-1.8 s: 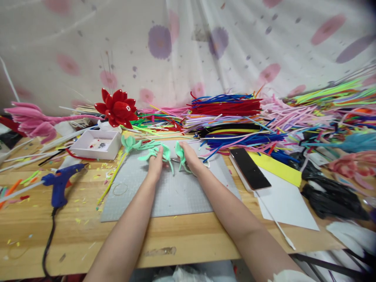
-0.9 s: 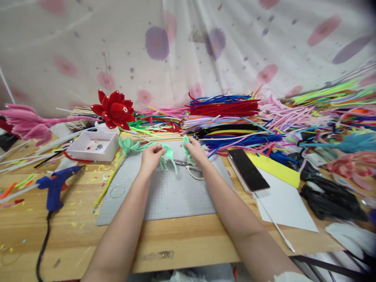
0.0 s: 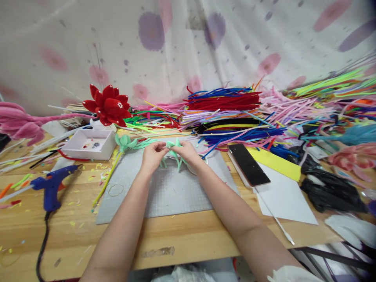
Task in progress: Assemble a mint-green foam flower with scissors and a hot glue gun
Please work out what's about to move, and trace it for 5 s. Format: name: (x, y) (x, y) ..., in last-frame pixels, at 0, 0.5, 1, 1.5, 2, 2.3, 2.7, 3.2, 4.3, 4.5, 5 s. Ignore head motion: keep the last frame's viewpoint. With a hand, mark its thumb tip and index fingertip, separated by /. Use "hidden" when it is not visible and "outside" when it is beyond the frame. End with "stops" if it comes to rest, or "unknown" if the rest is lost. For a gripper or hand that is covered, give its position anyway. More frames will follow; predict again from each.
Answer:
mint-green petal with stem: (168, 150) (168, 149) (167, 148) (168, 148) (167, 148) (168, 148) (167, 147) (167, 147) (167, 142) stops

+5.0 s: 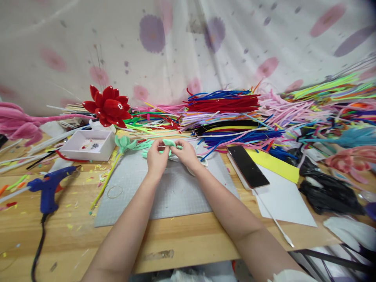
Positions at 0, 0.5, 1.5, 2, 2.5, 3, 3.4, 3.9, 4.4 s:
left hand: (169, 146)/(167, 144) (171, 147)/(170, 144) (169, 147)/(169, 150) (169, 147)/(167, 150) (169, 148)/(170, 150) (168, 148)/(167, 152) stops

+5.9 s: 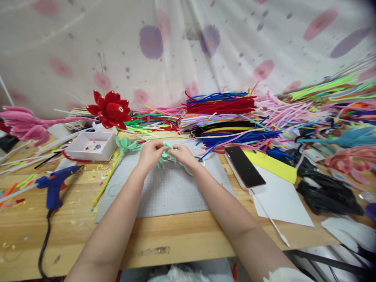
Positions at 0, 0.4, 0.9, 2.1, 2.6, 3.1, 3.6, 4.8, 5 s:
mint-green petal with stem: (166, 150) (165, 152) (166, 152) (167, 151) (165, 150) (161, 156) stops
mint-green petal with stem: (170, 151) (171, 147) (170, 150) (171, 148) (168, 141) stops
left hand: (167, 147)/(164, 153) (167, 147)/(166, 152) (169, 144)/(165, 151) (170, 144)/(166, 148) (169, 138)/(167, 141) (176, 138)/(173, 145) (179, 140)/(176, 148) (173, 141)/(170, 145) (168, 134)/(168, 141)

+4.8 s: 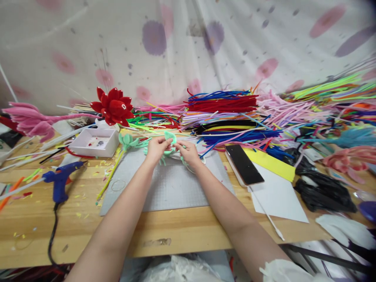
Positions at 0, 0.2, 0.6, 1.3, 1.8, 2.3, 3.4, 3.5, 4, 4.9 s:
mint-green petal with stem: (163, 154) (162, 154) (162, 153) (163, 153) (169, 142) (168, 140) (169, 139) (169, 140) (165, 142) (163, 140)
mint-green petal with stem: (170, 139) (170, 140) (166, 140) (181, 136) (176, 137) (177, 138) (178, 137) (178, 138) (177, 141) (174, 140)
left hand: (175, 138)/(172, 142) (170, 132)/(170, 138) (172, 138)/(169, 138) (166, 151)/(163, 151) (167, 140)/(167, 140) (168, 132)/(169, 134) (177, 145)/(176, 150) (178, 146)/(176, 152) (177, 148)/(175, 147) (172, 146)/(170, 148)
right hand: (174, 143)/(174, 149) (172, 145)/(171, 150) (169, 148)/(168, 150) (179, 145)/(179, 146) (174, 148)/(176, 146) (170, 149)/(174, 148) (173, 148)/(175, 147) (172, 149)/(175, 150) (179, 142)/(182, 146) (175, 141)/(178, 147)

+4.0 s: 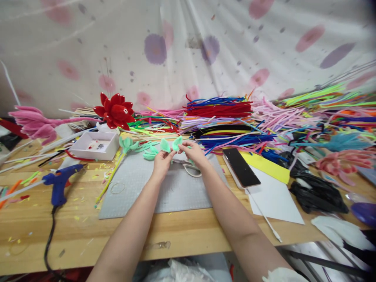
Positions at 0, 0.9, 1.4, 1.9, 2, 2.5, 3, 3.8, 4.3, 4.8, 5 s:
mint-green petal with stem: (177, 144) (173, 143) (173, 143) (169, 146) (170, 148) (170, 146) (170, 145) (172, 142) (173, 144) (181, 138) (177, 143)
left hand: (177, 151)/(175, 150) (172, 150)/(169, 151) (172, 149)/(168, 151) (175, 149)/(168, 146) (179, 150)/(173, 148) (172, 144)/(169, 145) (174, 144)/(167, 147) (174, 142)/(169, 144) (179, 144)/(175, 143) (183, 146)/(184, 142) (182, 149)/(181, 150)
right hand: (178, 145)/(181, 150) (174, 145)/(177, 150) (174, 145)/(175, 148) (182, 132)/(174, 139) (180, 133)/(171, 140) (171, 149)/(172, 154) (173, 149)/(174, 154) (174, 146)/(174, 151) (173, 154)/(176, 160) (180, 146)/(177, 150) (177, 151)/(176, 155)

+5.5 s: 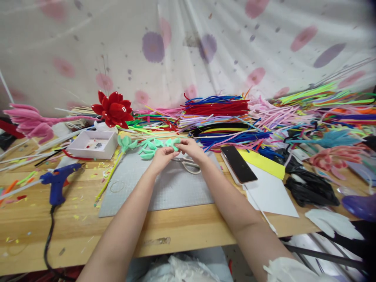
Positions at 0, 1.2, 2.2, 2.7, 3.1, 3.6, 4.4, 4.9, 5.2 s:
mint-green petal with stem: (175, 144) (169, 151) (169, 148) (172, 147) (172, 144) (174, 143) stops
left hand: (181, 153)/(177, 155) (171, 143)/(170, 148) (168, 143)/(170, 140) (169, 145)/(172, 141) (170, 145)/(171, 141) (175, 141)/(175, 138) (172, 143)/(175, 138) (170, 143)/(173, 138) (175, 140)/(176, 137)

